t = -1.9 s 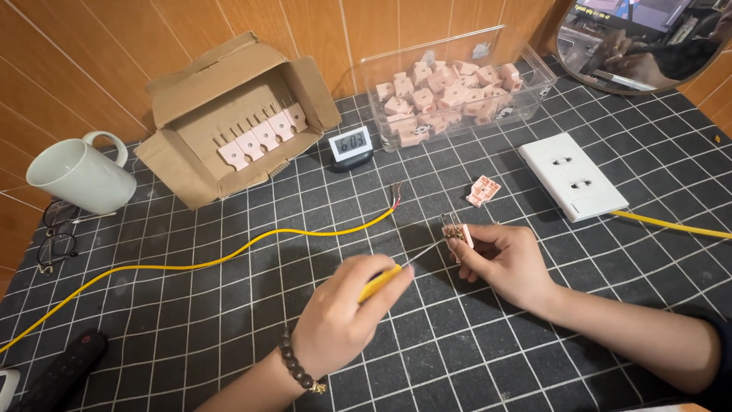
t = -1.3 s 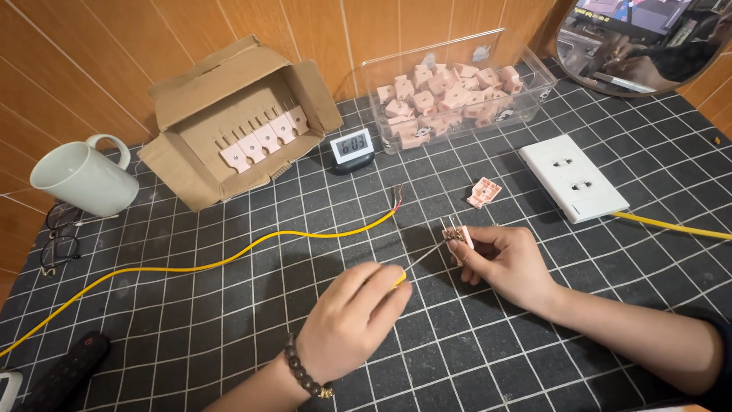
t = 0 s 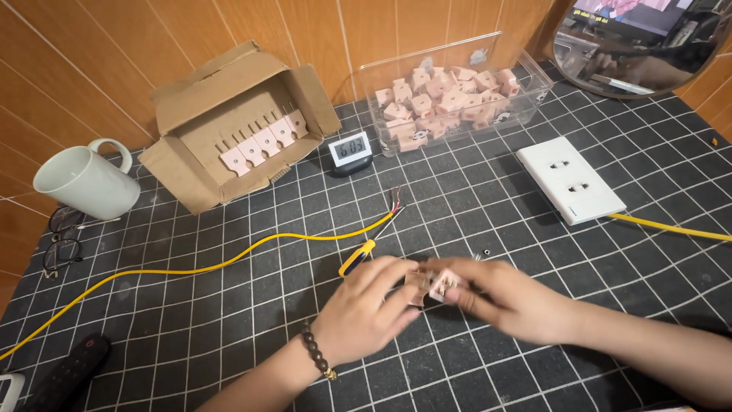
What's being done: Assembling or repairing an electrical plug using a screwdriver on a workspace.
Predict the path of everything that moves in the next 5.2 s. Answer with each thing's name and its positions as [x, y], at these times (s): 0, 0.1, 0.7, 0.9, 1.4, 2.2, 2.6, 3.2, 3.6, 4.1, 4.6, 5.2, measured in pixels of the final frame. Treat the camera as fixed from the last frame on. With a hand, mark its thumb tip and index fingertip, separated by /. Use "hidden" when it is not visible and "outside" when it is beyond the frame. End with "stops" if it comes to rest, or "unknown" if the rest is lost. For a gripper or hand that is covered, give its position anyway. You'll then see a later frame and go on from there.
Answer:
pink two-prong plug: [444, 284] [451, 265] [453, 262] [454, 260] [449, 276] [442, 285] [445, 281] [447, 269] [431, 288] [430, 298] [420, 297] [412, 289]
pink plug cover: [416, 286] [419, 294] [410, 302] [407, 303] [407, 288] [426, 301] [423, 299] [410, 285] [420, 293] [428, 300] hidden hidden
left hand: [418, 310]/[418, 277] [425, 326]/[426, 287] [406, 299]/[419, 302] [403, 301]/[417, 302] [395, 284]/[398, 279] [434, 323]/[416, 271] [426, 318]/[422, 273] [422, 302]/[405, 266] [434, 316]/[414, 271] [440, 319]/[427, 281] [414, 293]/[408, 297] [403, 281]/[400, 295]
right hand: [446, 295]/[421, 270] [452, 277]/[427, 253] [451, 265]/[429, 266] [451, 263]/[431, 270] [450, 276]/[418, 275] [441, 289]/[423, 296] [442, 284]/[423, 291] [444, 269]/[426, 279] [441, 281]/[417, 297] [434, 315]/[410, 297] [442, 321]/[427, 269] [498, 258]/[504, 269]

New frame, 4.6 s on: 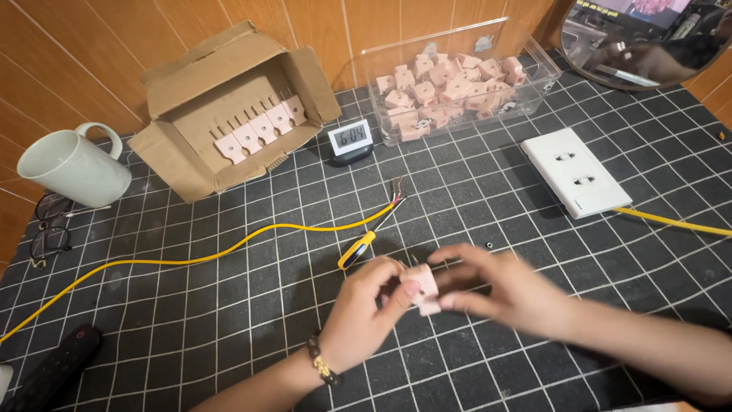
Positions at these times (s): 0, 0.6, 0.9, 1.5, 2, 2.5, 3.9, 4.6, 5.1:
yellow and blue screwdriver: [366, 239] [366, 239] [366, 239] [366, 239] [366, 239] [374, 237] [402, 272] [403, 281] [403, 275]
pink two-prong plug: [422, 288] [414, 280] [425, 293] [435, 311] [437, 297] [462, 228] [456, 229] stops
left hand: [417, 285]/[409, 288] [405, 272]/[401, 286] [418, 289]/[408, 296] [431, 312]/[419, 295] [425, 302]/[414, 291] [352, 243]/[366, 230] [399, 285]/[406, 268] [410, 297]/[407, 281] [399, 284]/[405, 273]
right hand: [444, 313]/[429, 260] [500, 248]/[505, 260] [457, 264]/[453, 260] [445, 300]/[431, 304] [445, 320]/[429, 292] [455, 244]/[456, 232] [455, 251]/[461, 238] [453, 254]/[467, 245] [452, 254]/[468, 244]

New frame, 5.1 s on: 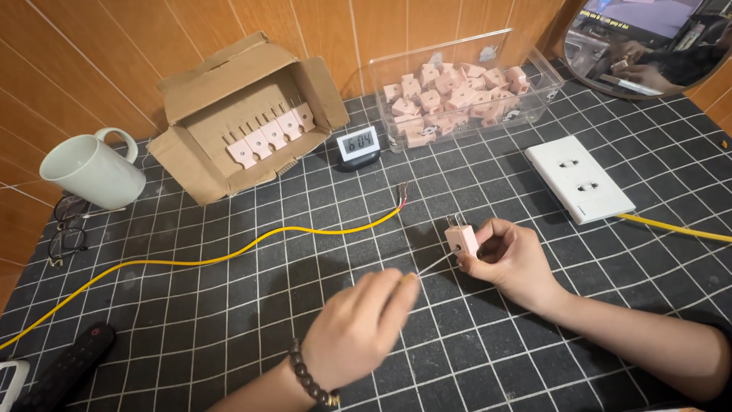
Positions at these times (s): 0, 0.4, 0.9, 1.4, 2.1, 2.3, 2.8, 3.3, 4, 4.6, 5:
yellow and blue screwdriver: [411, 278] [418, 276] [413, 282] [406, 277] [411, 283] [405, 278] [402, 276] [410, 279] [412, 283] [401, 297] [401, 296]
pink two-prong plug: [462, 240] [459, 241] [459, 240] [457, 239] [454, 238] [456, 237] [464, 224] [457, 235] [458, 246] [470, 244] [460, 241]
left hand: [406, 288]/[413, 276] [416, 295]/[420, 276] [415, 291]/[419, 286] [409, 290]/[401, 272] [414, 295]/[419, 287] [415, 301]/[403, 263] [412, 293]/[413, 257] [384, 282]/[404, 269] [408, 299]/[409, 281] [416, 305]/[437, 285] [405, 294]/[427, 305]
right hand: [457, 260]/[474, 250] [457, 260]/[472, 251] [456, 258]/[470, 252] [455, 258]/[470, 252] [454, 257]/[467, 252] [456, 255]/[467, 250] [465, 248]/[473, 232] [458, 255]/[462, 245] [460, 266]/[466, 253] [470, 267]/[481, 245] [471, 269]/[462, 236]

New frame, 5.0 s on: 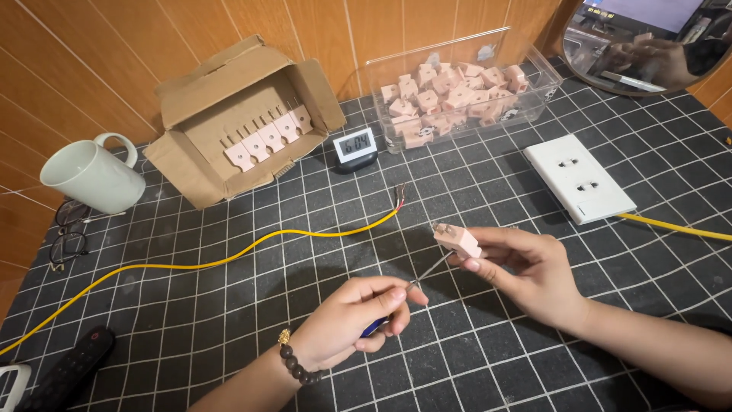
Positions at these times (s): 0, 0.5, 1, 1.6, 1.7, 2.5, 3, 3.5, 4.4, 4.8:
yellow and blue screwdriver: [398, 296] [403, 295] [390, 291] [398, 266] [395, 271] [384, 268] stops
pink two-prong plug: [457, 240] [456, 244] [446, 256] [456, 230] [454, 230] [313, 182] hidden hidden [224, 166] [224, 166]
left hand: [403, 294]/[425, 305] [401, 296]/[432, 299] [380, 291]/[404, 275] [393, 273]/[412, 266] [396, 275]/[401, 268] [292, 198]/[299, 192] [236, 152]/[229, 157] [255, 140]/[259, 152] [407, 101]/[416, 93] [414, 94]/[417, 93]
right hand: [468, 269]/[460, 236] [472, 273]/[461, 242] [454, 273]/[447, 254] [463, 258]/[462, 230] [462, 255]/[460, 230] [449, 300]/[434, 260] [449, 294]/[435, 278] [449, 290]/[434, 279] [453, 284]/[443, 281] [451, 280]/[441, 278]

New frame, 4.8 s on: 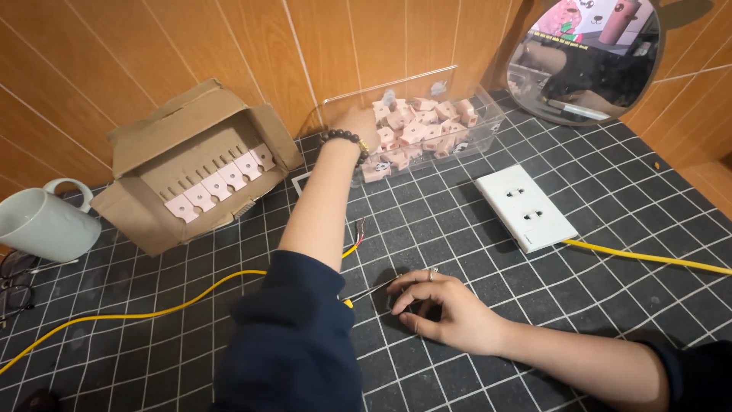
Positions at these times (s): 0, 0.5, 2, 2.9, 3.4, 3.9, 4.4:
yellow and blue screwdriver: [349, 302] [349, 302] [297, 322] [292, 327] [292, 314] stops
left hand: [368, 131]/[372, 129] [371, 134]/[369, 132] [338, 316]/[340, 297] [337, 323]/[341, 306] [325, 311]/[336, 283] [333, 315]/[338, 293] [324, 312]/[337, 288]
right hand: [402, 318]/[393, 316] [401, 315]/[394, 316] [423, 269]/[404, 234] [418, 276]/[395, 263] [418, 282]/[407, 241] [414, 286]/[403, 248] [415, 286]/[405, 251]

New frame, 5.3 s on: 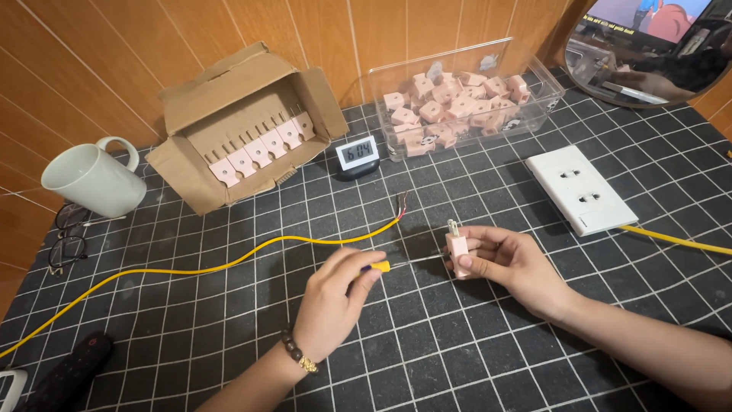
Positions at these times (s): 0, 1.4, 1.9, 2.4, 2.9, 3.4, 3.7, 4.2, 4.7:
yellow and blue screwdriver: [381, 267] [382, 272] [386, 275] [383, 283] [391, 286] [385, 273] [383, 270] [385, 272] [386, 279]
left hand: [376, 272]/[383, 256] [373, 278]/[382, 263] [381, 281]/[385, 268] [387, 284]/[389, 273] [392, 293]/[403, 281] [376, 281]/[388, 265] [379, 278]/[390, 258] [375, 277]/[385, 264] [374, 274]/[388, 263]
right hand: [464, 265]/[451, 234] [472, 254]/[468, 230] [465, 259]/[466, 239] [478, 250]/[442, 233] [474, 251]/[444, 233] [469, 263]/[453, 227] [469, 260]/[455, 225] [465, 262]/[450, 231] [466, 257]/[453, 231]

